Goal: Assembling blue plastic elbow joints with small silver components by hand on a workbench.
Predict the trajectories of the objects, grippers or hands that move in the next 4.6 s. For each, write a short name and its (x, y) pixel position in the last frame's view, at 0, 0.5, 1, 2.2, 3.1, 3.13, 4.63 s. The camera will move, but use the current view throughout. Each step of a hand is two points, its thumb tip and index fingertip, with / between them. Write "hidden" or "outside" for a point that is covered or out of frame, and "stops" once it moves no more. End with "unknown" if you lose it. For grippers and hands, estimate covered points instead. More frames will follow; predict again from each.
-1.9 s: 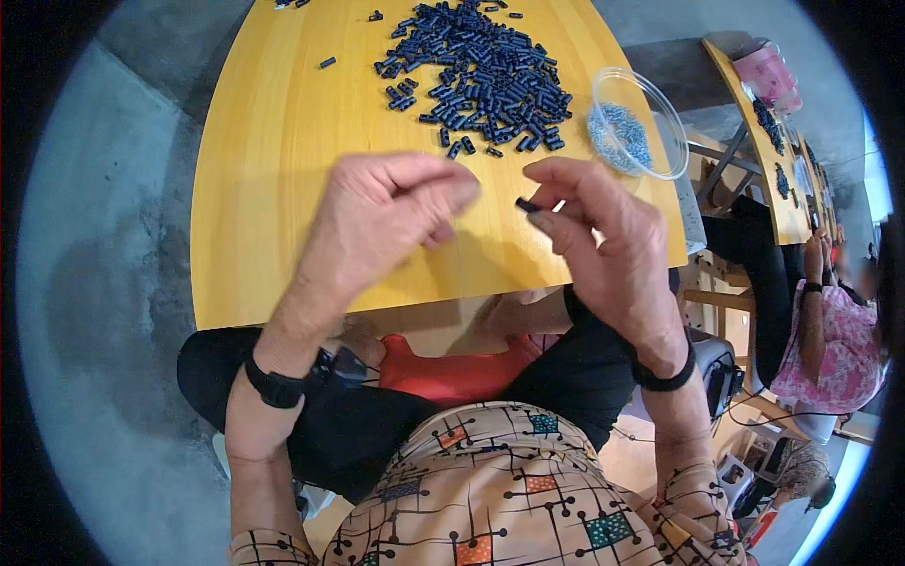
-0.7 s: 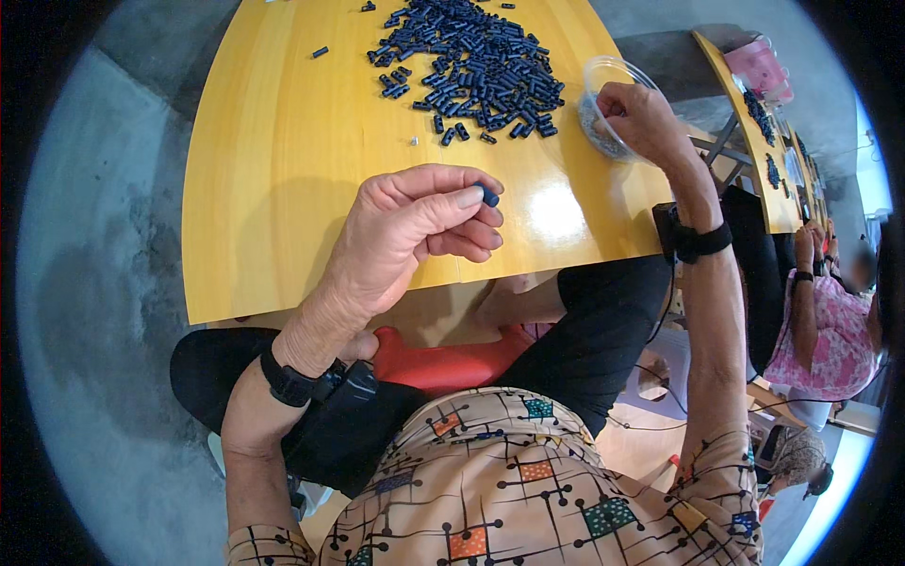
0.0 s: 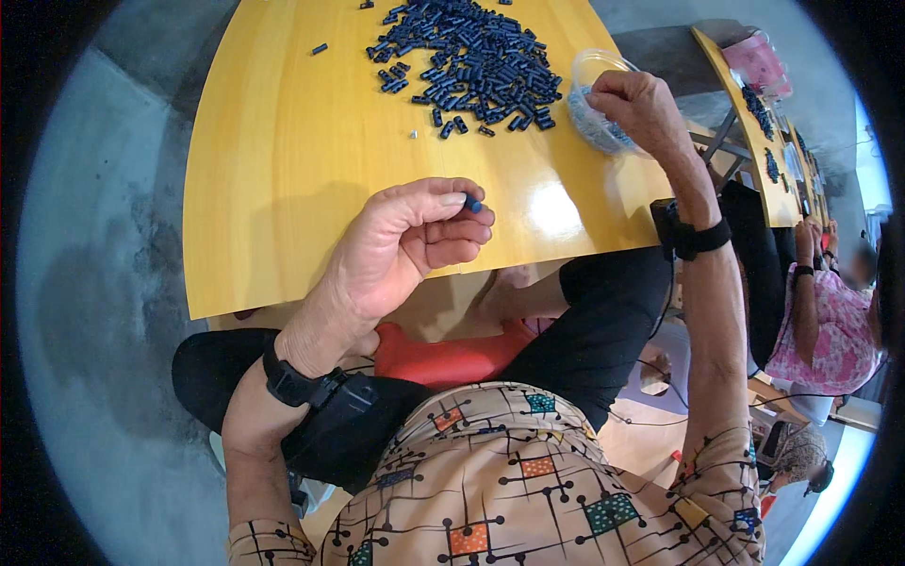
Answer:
dark blue plastic tube joint: (471, 204) (466, 207) (476, 230) (452, 248) (457, 262) (457, 262) (452, 245)
small silver spring: hidden (634, 86) (568, 188) (472, 257) (471, 260) (470, 261) (464, 249)
left hand: (443, 198)/(472, 193) (458, 217)/(480, 196) (467, 241)/(471, 211) (437, 254)/(447, 231) (437, 269)/(450, 252) (438, 269)/(450, 253) (442, 254)/(453, 229)
right hand: (598, 99)/(598, 97) (633, 84)/(623, 90) (592, 173)/(565, 171) (476, 234)/(460, 213) (476, 236)/(463, 216) (476, 237)/(462, 217) (477, 228)/(463, 216)

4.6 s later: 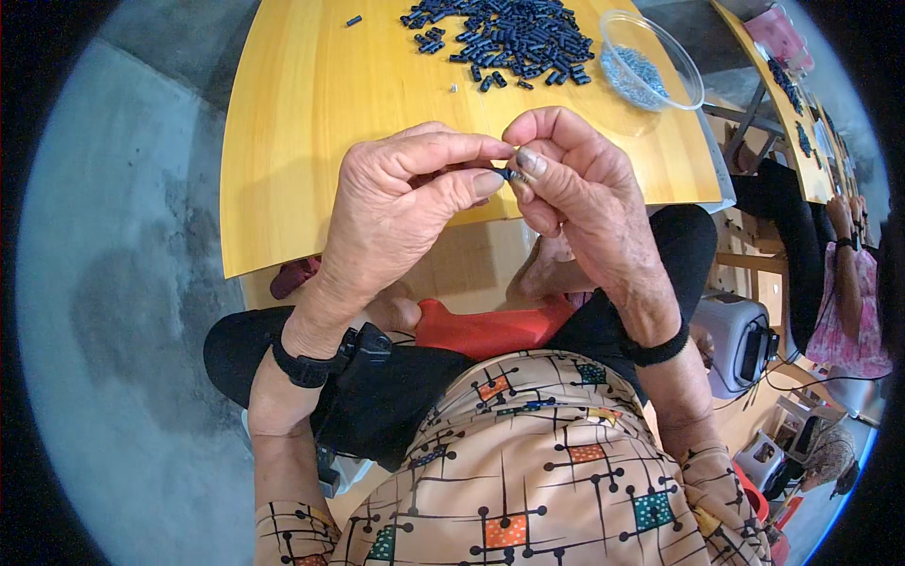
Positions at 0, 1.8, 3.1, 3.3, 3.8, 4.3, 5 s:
dark blue plastic tube joint: (502, 174) hidden (376, 108) (395, 114) (437, 132) (429, 134) (438, 149)
small silver spring: (515, 175) hidden (381, 105) (400, 111) (443, 131) (434, 133) hidden
dark blue plastic pin insert: (525, 85) (525, 85) (525, 85) (525, 85) (514, 106) (499, 136) (461, 148)
left hand: (493, 183)/(502, 159) (484, 180)/(492, 173) (359, 109)/(381, 104) (374, 115)/(396, 111) (417, 127)/(436, 129) (409, 129)/(431, 131) (416, 145)/(434, 144)
right hand: (528, 150)/(512, 146) (498, 168)/(480, 163) (536, 85)/(537, 70) (552, 89)/(554, 81) (533, 90)/(537, 83) (498, 128)/(480, 114) (479, 148)/(460, 133)

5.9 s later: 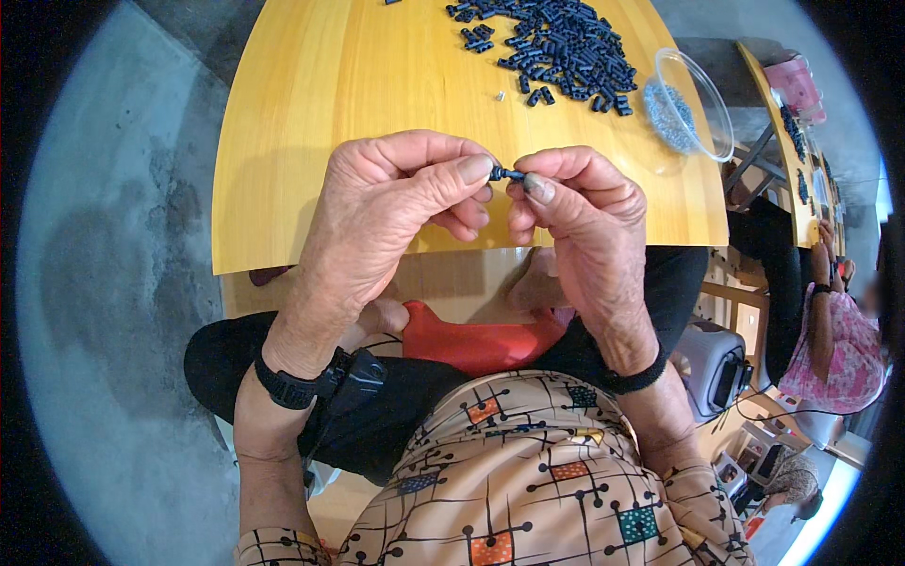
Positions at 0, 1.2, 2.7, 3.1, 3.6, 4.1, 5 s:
dark blue plastic tube joint: (495, 173) (498, 189) (499, 203) (503, 213) (514, 225) (525, 238) (523, 249)
dark blue plastic pin insert: (515, 175) (508, 192) (521, 213) (521, 218) (527, 228) (538, 238) (546, 251)
left hand: (479, 162)/(489, 164) (487, 175)/(491, 181) (495, 218)/(507, 189) (496, 228)/(507, 200) (508, 239)/(512, 216) (515, 252)/(523, 225) (518, 265)/(536, 195)
right hand: (533, 182)/(523, 166) (511, 196)/(508, 184) (539, 209)/(521, 214) (541, 212)/(522, 217) (545, 216)/(529, 218) (558, 232)/(517, 208) (570, 245)/(495, 220)

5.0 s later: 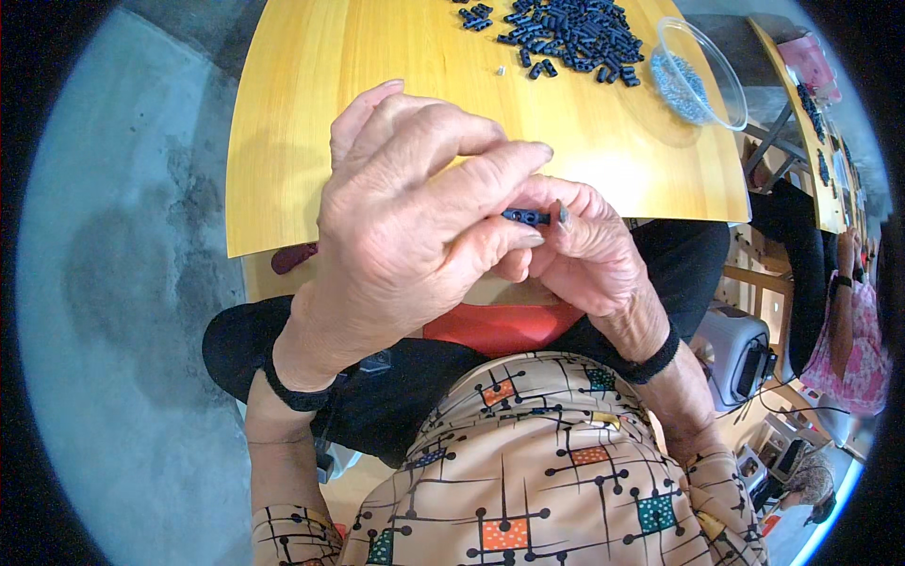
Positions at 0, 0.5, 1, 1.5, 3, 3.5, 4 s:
dark blue plastic tube joint: (518, 216) (544, 189) (546, 195) (532, 193) (527, 166) (513, 168) (533, 183)
dark blue plastic pin insert: (542, 218) (564, 202) (560, 201) (542, 194) (538, 174) (544, 188) (550, 204)
left hand: (514, 234)/(526, 160) (496, 209)/(479, 162) (528, 197)/(531, 222) (514, 182)/(519, 198) (508, 158)/(528, 192) (520, 169)/(529, 185) (530, 185)/(547, 203)
right hand: (566, 211)/(491, 190) (593, 209)/(512, 168) (588, 213)/(511, 169) (557, 197)/(541, 183) (558, 170)/(507, 148) (546, 180)/(504, 152) (562, 224)/(495, 159)

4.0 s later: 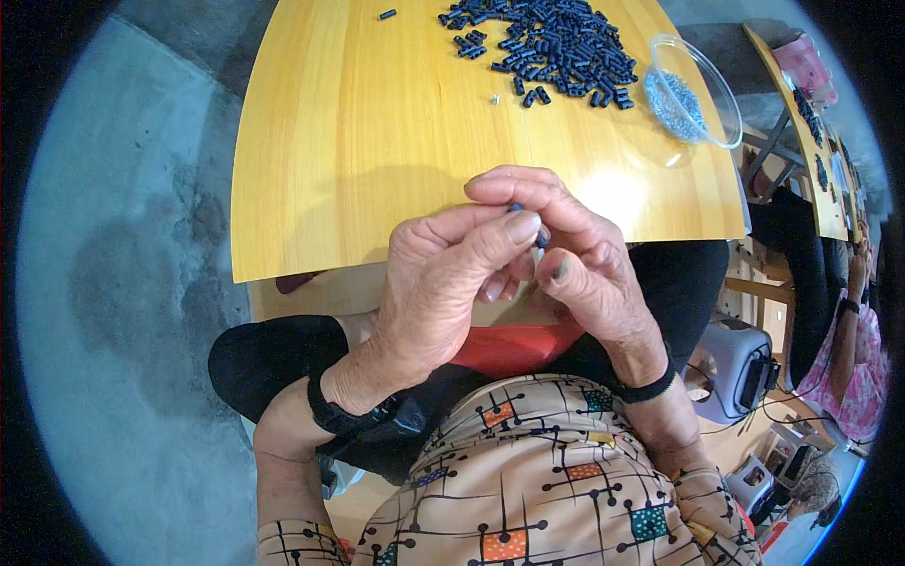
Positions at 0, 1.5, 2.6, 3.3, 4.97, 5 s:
dark blue plastic tube joint: (525, 221) (530, 175) hidden hidden hidden hidden
dark blue plastic pin insert: (542, 241) (543, 190) hidden hidden hidden hidden
left hand: (522, 223)/(540, 238) (509, 167)/(530, 205) (492, 161)/(511, 178) (529, 165)/(541, 205) (528, 124)/(539, 97) (526, 127)/(536, 100)
right hand: (551, 264)/(487, 196) (576, 177)/(483, 174) (528, 138)/(474, 168) (576, 156)/(515, 169) (589, 133)/(580, 90) (586, 135)/(577, 92)

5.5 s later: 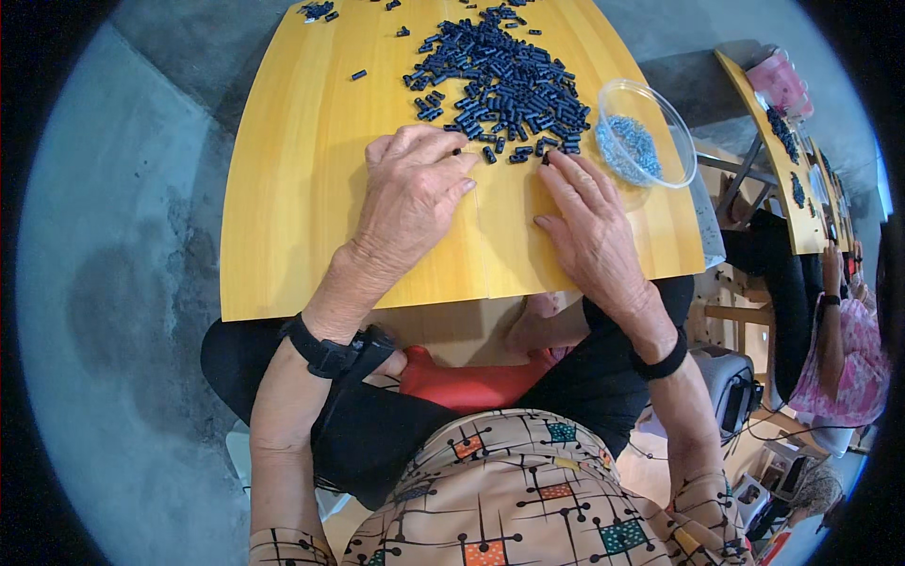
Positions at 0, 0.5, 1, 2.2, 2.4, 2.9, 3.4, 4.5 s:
left hand: (464, 185)/(471, 163) (412, 196)/(422, 173) (430, 140)/(432, 121) (477, 112)/(490, 97) (481, 118)/(494, 103) (456, 118)/(468, 102) (416, 95)/(430, 79) (431, 111)/(432, 102)
right hand: (545, 221)/(546, 171) (535, 222)/(541, 175) (517, 209)/(530, 157) stops

